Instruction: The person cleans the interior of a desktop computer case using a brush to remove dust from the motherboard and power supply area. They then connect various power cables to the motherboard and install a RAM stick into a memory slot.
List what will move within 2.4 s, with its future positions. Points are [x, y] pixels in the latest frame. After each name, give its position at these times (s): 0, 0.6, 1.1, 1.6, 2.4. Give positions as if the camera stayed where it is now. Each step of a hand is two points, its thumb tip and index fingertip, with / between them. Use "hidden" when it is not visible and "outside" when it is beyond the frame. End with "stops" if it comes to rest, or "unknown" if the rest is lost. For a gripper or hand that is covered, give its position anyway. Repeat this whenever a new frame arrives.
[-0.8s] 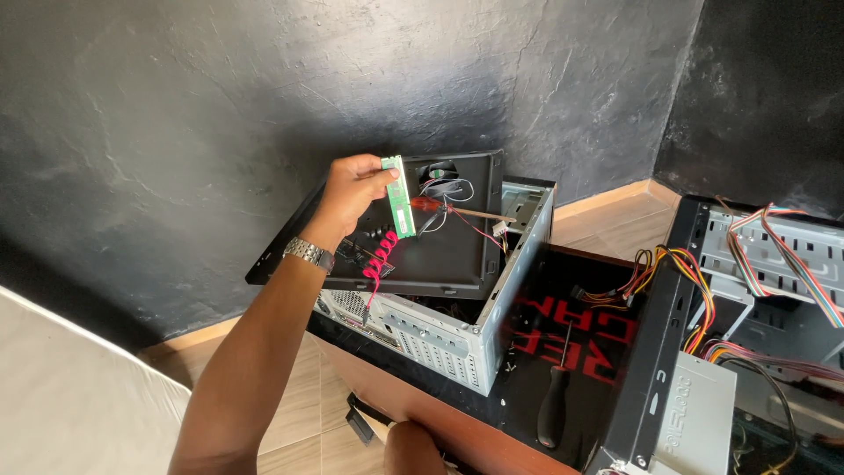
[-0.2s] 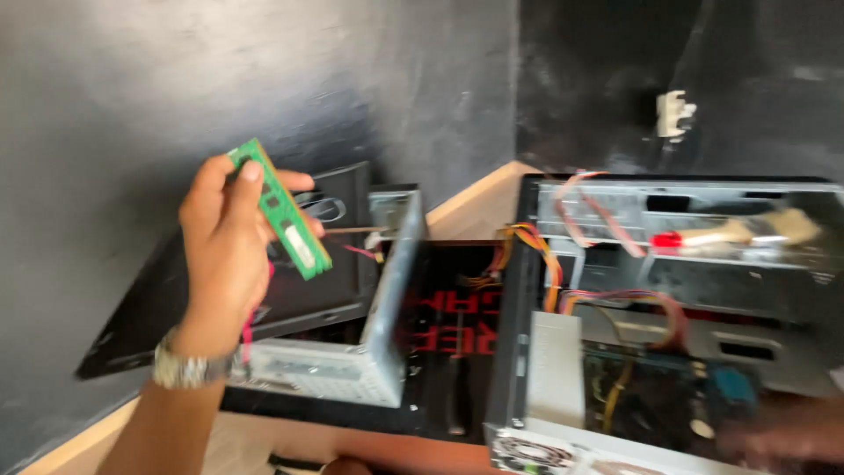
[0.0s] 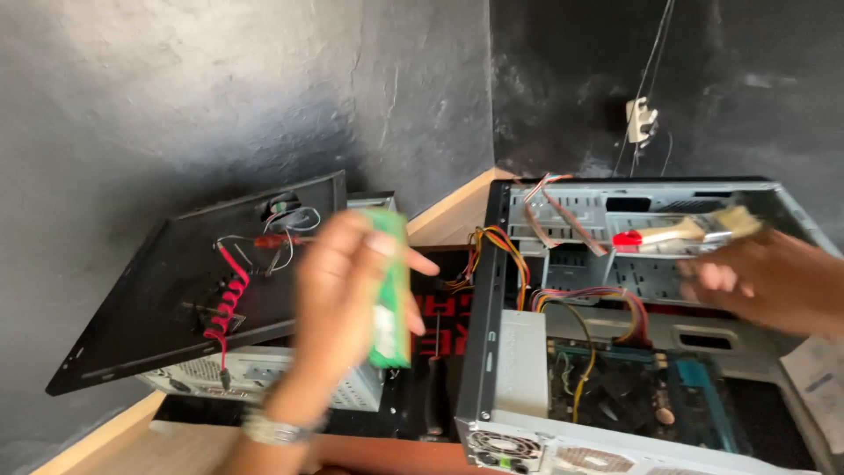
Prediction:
green RAM stick: [388, 288] [515, 327] [550, 346] [583, 340] [594, 288]
wooden paintbrush with red tip: [687, 234] [701, 211] [627, 307] [663, 296] [689, 238]
left hand: [384, 238]/[392, 232] [484, 266]/[536, 251] [550, 306]/[564, 256] [616, 403]/[634, 312] [579, 387]/[581, 380]
right hand: [701, 304]/[699, 291] [683, 227]/[681, 202] [582, 315]/[596, 325] [617, 290]/[615, 322] [640, 243]/[641, 274]

